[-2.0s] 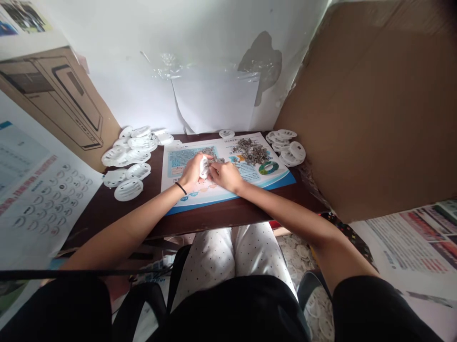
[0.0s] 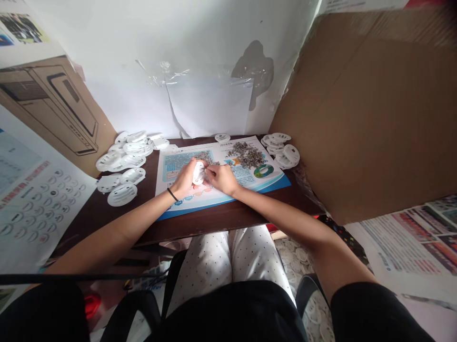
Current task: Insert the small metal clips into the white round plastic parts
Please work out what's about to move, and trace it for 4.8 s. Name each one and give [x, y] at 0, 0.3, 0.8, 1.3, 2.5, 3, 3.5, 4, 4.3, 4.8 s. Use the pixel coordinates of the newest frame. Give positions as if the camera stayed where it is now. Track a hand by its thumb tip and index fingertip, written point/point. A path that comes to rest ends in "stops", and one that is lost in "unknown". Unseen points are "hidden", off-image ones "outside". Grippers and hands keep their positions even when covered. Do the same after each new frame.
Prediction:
white round plastic part: [199, 173] [198, 167] [200, 165] [202, 167] [191, 167] [193, 169] [194, 172] [195, 173] [194, 173] [196, 165]
thin metal pick tool: [208, 169] [212, 158] [213, 155] hidden [210, 170] [206, 175] [203, 175] [204, 176] [204, 176] [206, 163]
left hand: [195, 155]/[208, 166] [182, 149]/[204, 159] [183, 149]/[205, 152] [181, 148]/[197, 158] [185, 150]/[201, 155] [195, 156]/[204, 152] [196, 159]/[203, 160] [196, 161]/[202, 161] [195, 162]/[200, 163] [185, 148]/[191, 156]
right hand: [208, 171]/[208, 180] [211, 158]/[209, 165] [209, 157]/[214, 160] [209, 158]/[218, 166] [208, 171]/[205, 173] [206, 178]/[205, 183] [205, 179]/[204, 182] [205, 180]/[204, 184] [205, 180]/[205, 185] [205, 163]/[211, 173]

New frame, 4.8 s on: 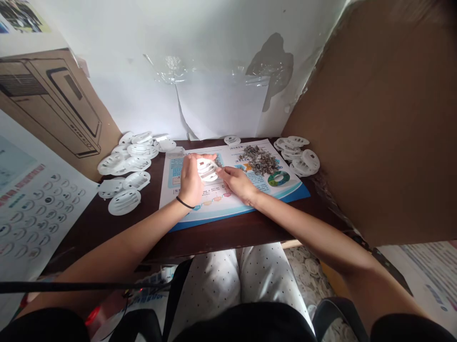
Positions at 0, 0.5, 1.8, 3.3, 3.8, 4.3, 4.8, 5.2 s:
white round plastic part: [207, 170] [214, 166] [209, 168] [214, 173] stops
thin metal pick tool: [218, 167] [230, 162] [225, 166] [220, 176] [220, 175] [219, 177] [220, 174] [220, 172]
left hand: [196, 151]/[202, 160] [205, 157]/[218, 155] [203, 152]/[219, 155] [211, 162]/[220, 164] [210, 160]/[218, 163] [211, 160]/[219, 165] [212, 163]/[220, 166] [213, 164]/[221, 167]
right hand: [216, 167]/[223, 178] [222, 163]/[231, 174] [225, 167]/[221, 176] [225, 178]/[222, 187] [225, 177]/[221, 186] [221, 180]/[221, 187] [216, 184]/[219, 188] [216, 185]/[219, 182]

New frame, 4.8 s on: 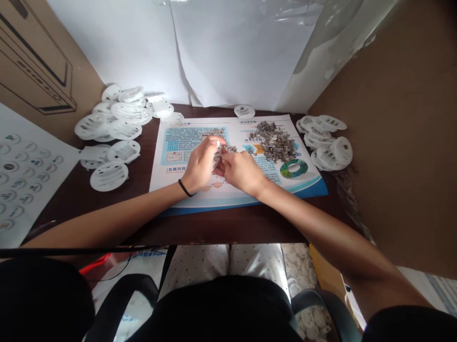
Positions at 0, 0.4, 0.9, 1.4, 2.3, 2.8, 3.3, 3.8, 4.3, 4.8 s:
white round plastic part: [217, 154] [218, 153] [207, 150] [209, 148] [200, 142] [208, 148] [214, 150] [224, 143] [218, 143] [211, 139]
thin metal pick tool: [223, 155] [224, 153] [225, 149] [226, 156] [230, 149] [237, 142] [231, 150] [230, 150] [229, 151] [234, 152]
left hand: [214, 141]/[224, 146] [215, 143]/[225, 147] [198, 129]/[216, 138] [195, 128]/[215, 136] [202, 135]/[211, 137] [205, 129]/[213, 145] [213, 142]/[221, 145] [216, 137]/[230, 132] [206, 130]/[226, 130] [202, 125]/[219, 132]
right hand: [217, 167]/[220, 172] [217, 167]/[220, 164] [232, 160]/[222, 161] [229, 159]/[223, 162] [231, 153]/[229, 158] [233, 149]/[233, 151] [231, 154]/[228, 159] [231, 145]/[238, 157] [223, 150]/[230, 164] [234, 157]/[235, 165]

